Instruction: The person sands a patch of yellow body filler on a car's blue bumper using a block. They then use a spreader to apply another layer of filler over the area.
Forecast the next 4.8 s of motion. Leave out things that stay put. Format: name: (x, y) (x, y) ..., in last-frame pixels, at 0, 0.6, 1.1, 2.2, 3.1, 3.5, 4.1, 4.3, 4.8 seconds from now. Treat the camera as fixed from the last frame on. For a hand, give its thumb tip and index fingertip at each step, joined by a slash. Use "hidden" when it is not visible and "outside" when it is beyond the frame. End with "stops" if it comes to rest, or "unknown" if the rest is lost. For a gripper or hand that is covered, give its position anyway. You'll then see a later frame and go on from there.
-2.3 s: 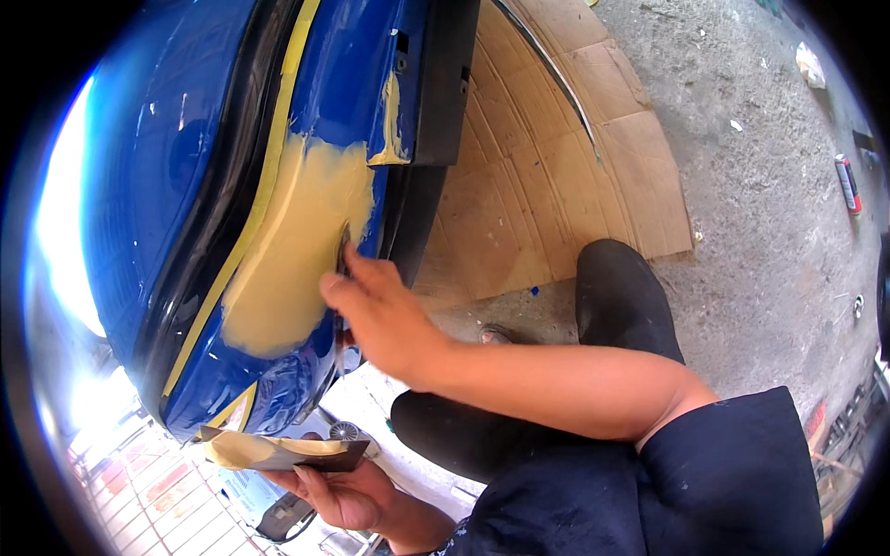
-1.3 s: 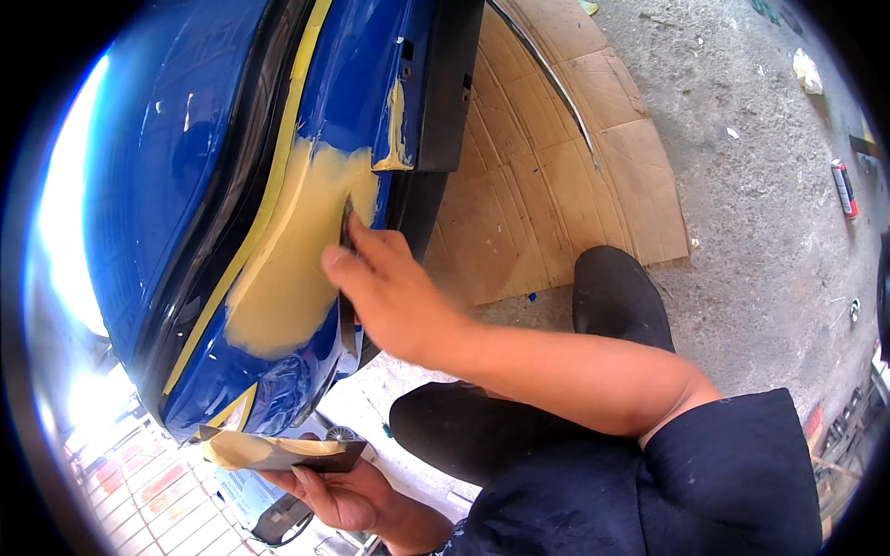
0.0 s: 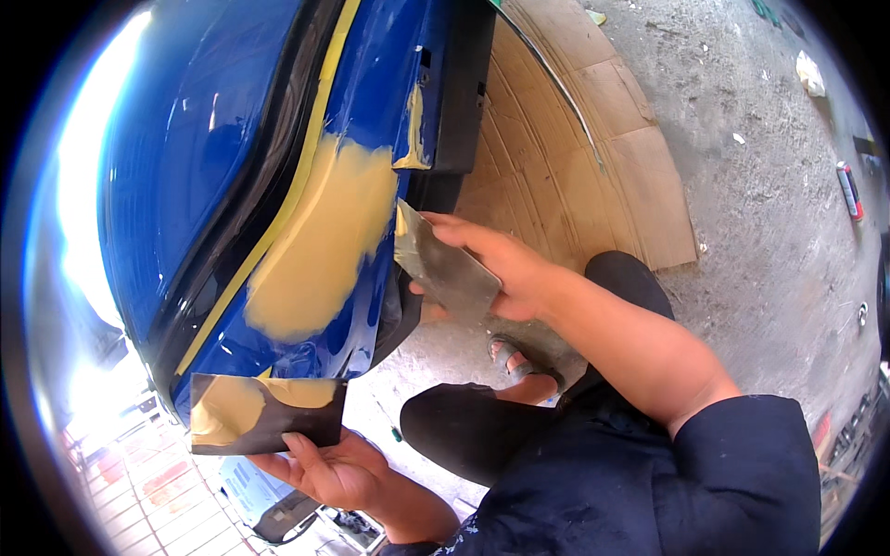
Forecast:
wide metal plate with yellow filler: (267, 414) (273, 410) (272, 419) (290, 424) (294, 420) (302, 427) (309, 433) (320, 426) (320, 417)
small dark metal spreader: (442, 264) (409, 242) (371, 221) (398, 277) (387, 326) (372, 156) (372, 290) (381, 333) (398, 248)
left hand: (282, 441)/(244, 428) (285, 437)/(250, 425) (285, 443)/(251, 431) (295, 449)/(265, 428) (299, 450)/(266, 421) (311, 456)/(277, 433) (319, 457)/(287, 436) (328, 449)/(297, 426) (326, 444)/(296, 419)
right hand: (438, 226)/(415, 235) (404, 184)/(384, 212) (358, 211)/(350, 219) (393, 231)/(380, 257) (423, 362)/(391, 321) (373, 208)/(378, 143) (382, 333)/(369, 286) (395, 374)/(375, 324) (404, 300)/(403, 239)

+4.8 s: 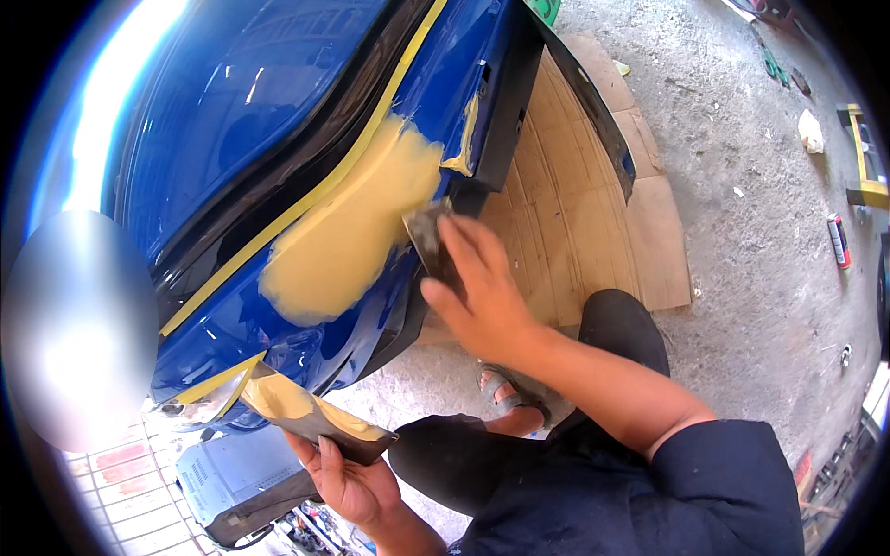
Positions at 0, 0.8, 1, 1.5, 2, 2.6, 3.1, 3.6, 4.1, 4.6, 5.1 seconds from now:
wide metal plate with yellow filler: (316, 416) (327, 421) (328, 415) (322, 426) (321, 432) (380, 415) (327, 435) (280, 472) (388, 405) (422, 395) (348, 363)
small dark metal spreader: (435, 245) (402, 344) (432, 386) (422, 305) (378, 340) (473, 390) (465, 377) (408, 439) (384, 403) (437, 401) (549, 277)
left hand: (318, 447)/(286, 415) (331, 449)/(298, 415) (333, 444)/(299, 409) (323, 455)/(291, 423) (326, 459)/(291, 426) (375, 445)/(359, 406) (353, 469)/(317, 441) (324, 490)/(280, 491) (372, 417)/(359, 396) (396, 392)/(409, 357) (341, 390)/(329, 339)
right hand: (432, 299)/(442, 237) (418, 394)/(396, 341) (457, 427)/(424, 394) (428, 265)/(406, 285) (387, 374)/(374, 322) (494, 385)/(458, 371) (466, 385)/(448, 348) (416, 449)/(403, 410) (398, 422)/(377, 369) (495, 438)/(426, 419) (562, 277)/(543, 237)

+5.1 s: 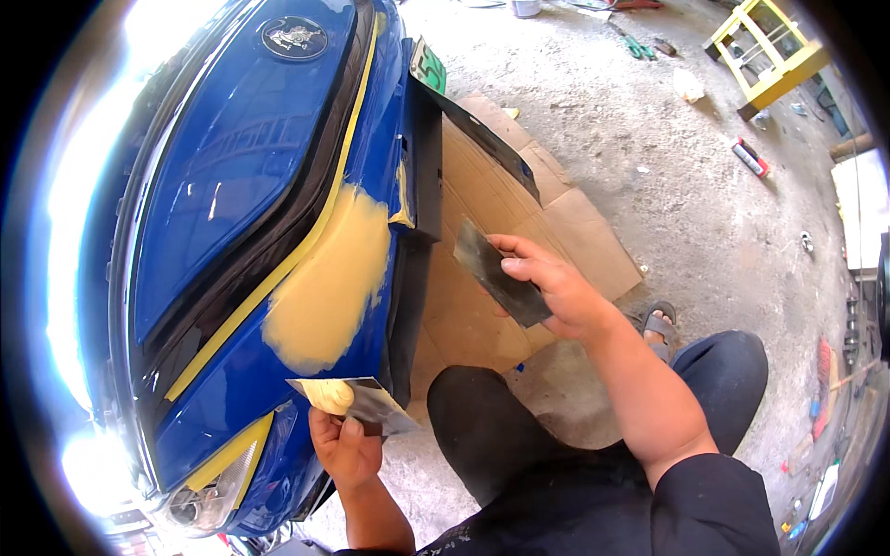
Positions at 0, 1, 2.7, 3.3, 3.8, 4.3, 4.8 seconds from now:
wide metal plate with yellow filler: (355, 403) (402, 427) (345, 380) (371, 364) (295, 404) (208, 425) (211, 427)
small dark metal spreader: (499, 272) (413, 257) (451, 308) (430, 320) (435, 308) (377, 276) (459, 232)
left hand: (354, 430)/(332, 386) (401, 449)/(373, 411) (356, 417)/(322, 391) (398, 402)/(352, 367) (326, 430)/(274, 412) (222, 448)/(188, 424) (226, 454)/(192, 429)
right hand: (508, 263)/(484, 248) (405, 213)/(396, 244) (469, 347)/(455, 306) (461, 365)/(436, 329) (452, 349)/(437, 312) (392, 315)/(376, 269) (476, 259)/(464, 226)

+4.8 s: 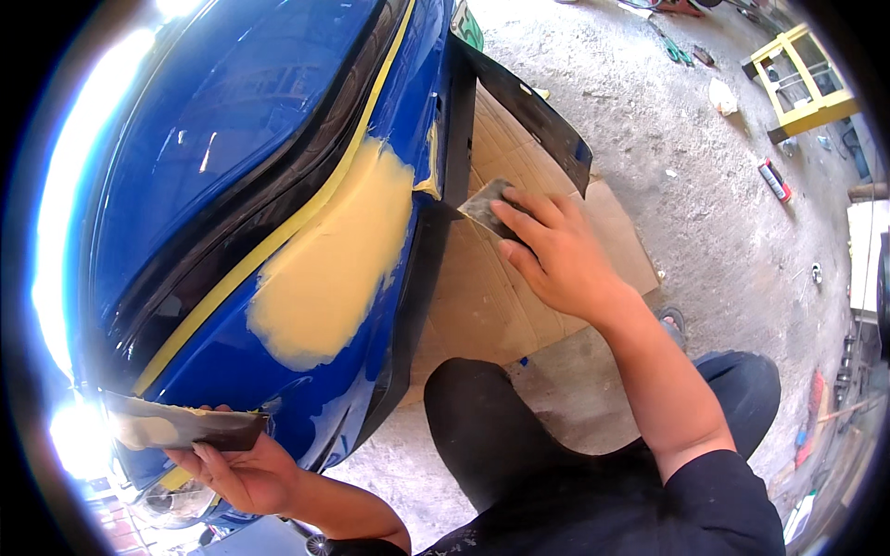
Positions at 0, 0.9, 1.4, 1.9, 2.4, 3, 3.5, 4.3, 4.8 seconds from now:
wide metal plate with yellow filler: (184, 424) (464, 360) (522, 323) (524, 324) (528, 324) (527, 329) stops
small dark metal spreader: (495, 211) (478, 181) (454, 181) (459, 179) (462, 185) (457, 188) (461, 184) (452, 190) (450, 185)
left hand: (201, 457)/(163, 425) (462, 396)/(436, 356) (518, 340)/(512, 315) (517, 341)/(513, 315) (520, 341)/(515, 313) (519, 346)/(516, 317) stops
right hand: (512, 246)/(502, 206) (504, 214)/(478, 187) (481, 212)/(456, 196) (483, 208)/(463, 194) (479, 219)/(463, 198) (476, 222)/(466, 205) (482, 221)/(468, 203) (477, 229)/(460, 208) (475, 222)/(459, 201)

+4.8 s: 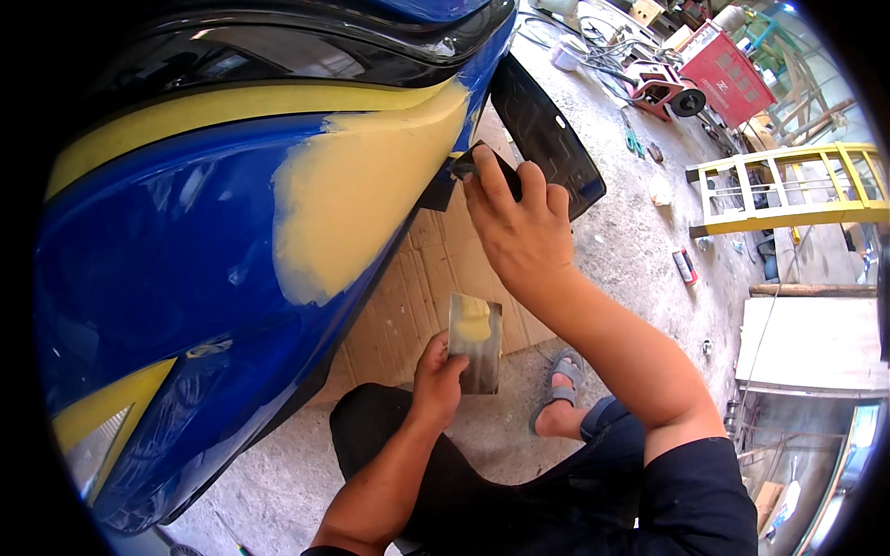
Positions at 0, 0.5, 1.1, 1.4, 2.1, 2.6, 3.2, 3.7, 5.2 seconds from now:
wide metal plate with yellow filler: (476, 343) (476, 345) (474, 345) (473, 345) (464, 327) (468, 288) (475, 296) (475, 293) (469, 272)
small dark metal spreader: (483, 168) (484, 169) (485, 178) (487, 174) (518, 278) (564, 291) (493, 195) (482, 183) (540, 321)
left hand: (464, 358)/(462, 331) (465, 360)/(463, 331) (462, 361)/(461, 332) (461, 362)/(460, 333) (453, 345)/(449, 310) (457, 312)/(452, 278) (468, 310)/(464, 284) (468, 309)/(463, 282) (459, 293)/(453, 262)
right hand: (490, 211)/(484, 186) (495, 215)/(479, 186) (496, 220)/(479, 192) (496, 219)/(479, 188) (530, 326)/(514, 281) (573, 327)/(555, 296) (521, 209)/(518, 178) (515, 199)/(506, 171) (532, 335)/(537, 298)

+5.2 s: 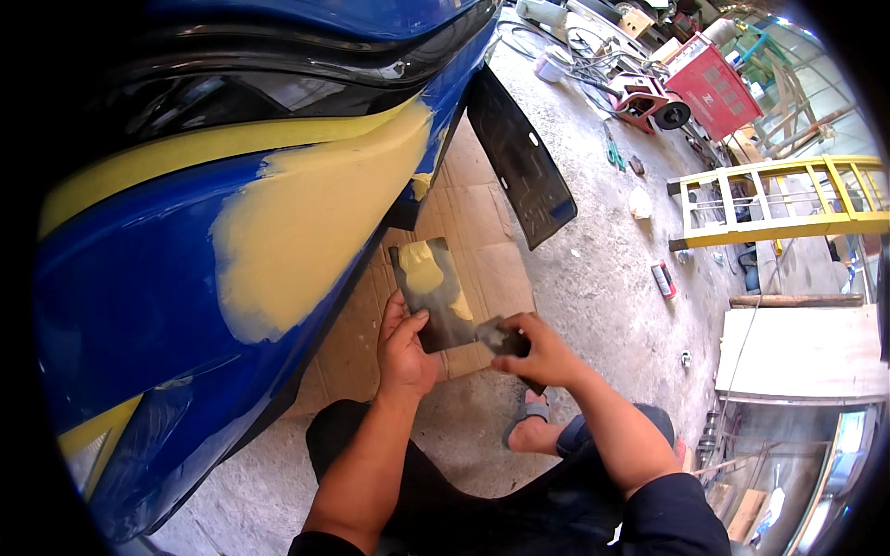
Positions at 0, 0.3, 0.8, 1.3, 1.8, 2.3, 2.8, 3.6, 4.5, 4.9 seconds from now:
wide metal plate with yellow filler: (434, 293) (436, 294) (427, 295) (423, 324) (415, 324) (418, 325) (418, 326) (419, 326) (410, 322) (407, 313)
small dark metal spreader: (506, 342) (519, 303) (509, 272) (461, 200) (443, 184) (431, 195) (433, 194) (439, 177) (430, 184) (470, 242)
left hand: (423, 314)/(418, 283) (433, 317)/(421, 284) (423, 313)/(412, 287) (418, 340)/(413, 317) (411, 340)/(401, 314) (415, 343)/(405, 316) unknown
right hand: (498, 356)/(503, 318) (517, 332)/(522, 296) (513, 288)/(507, 264) (464, 238)/(467, 200) (441, 223)/(445, 187) (428, 233)/(430, 197) (432, 232)/(435, 198) (439, 211)/(440, 177) (435, 225)/(434, 190) (491, 292)/(477, 247)

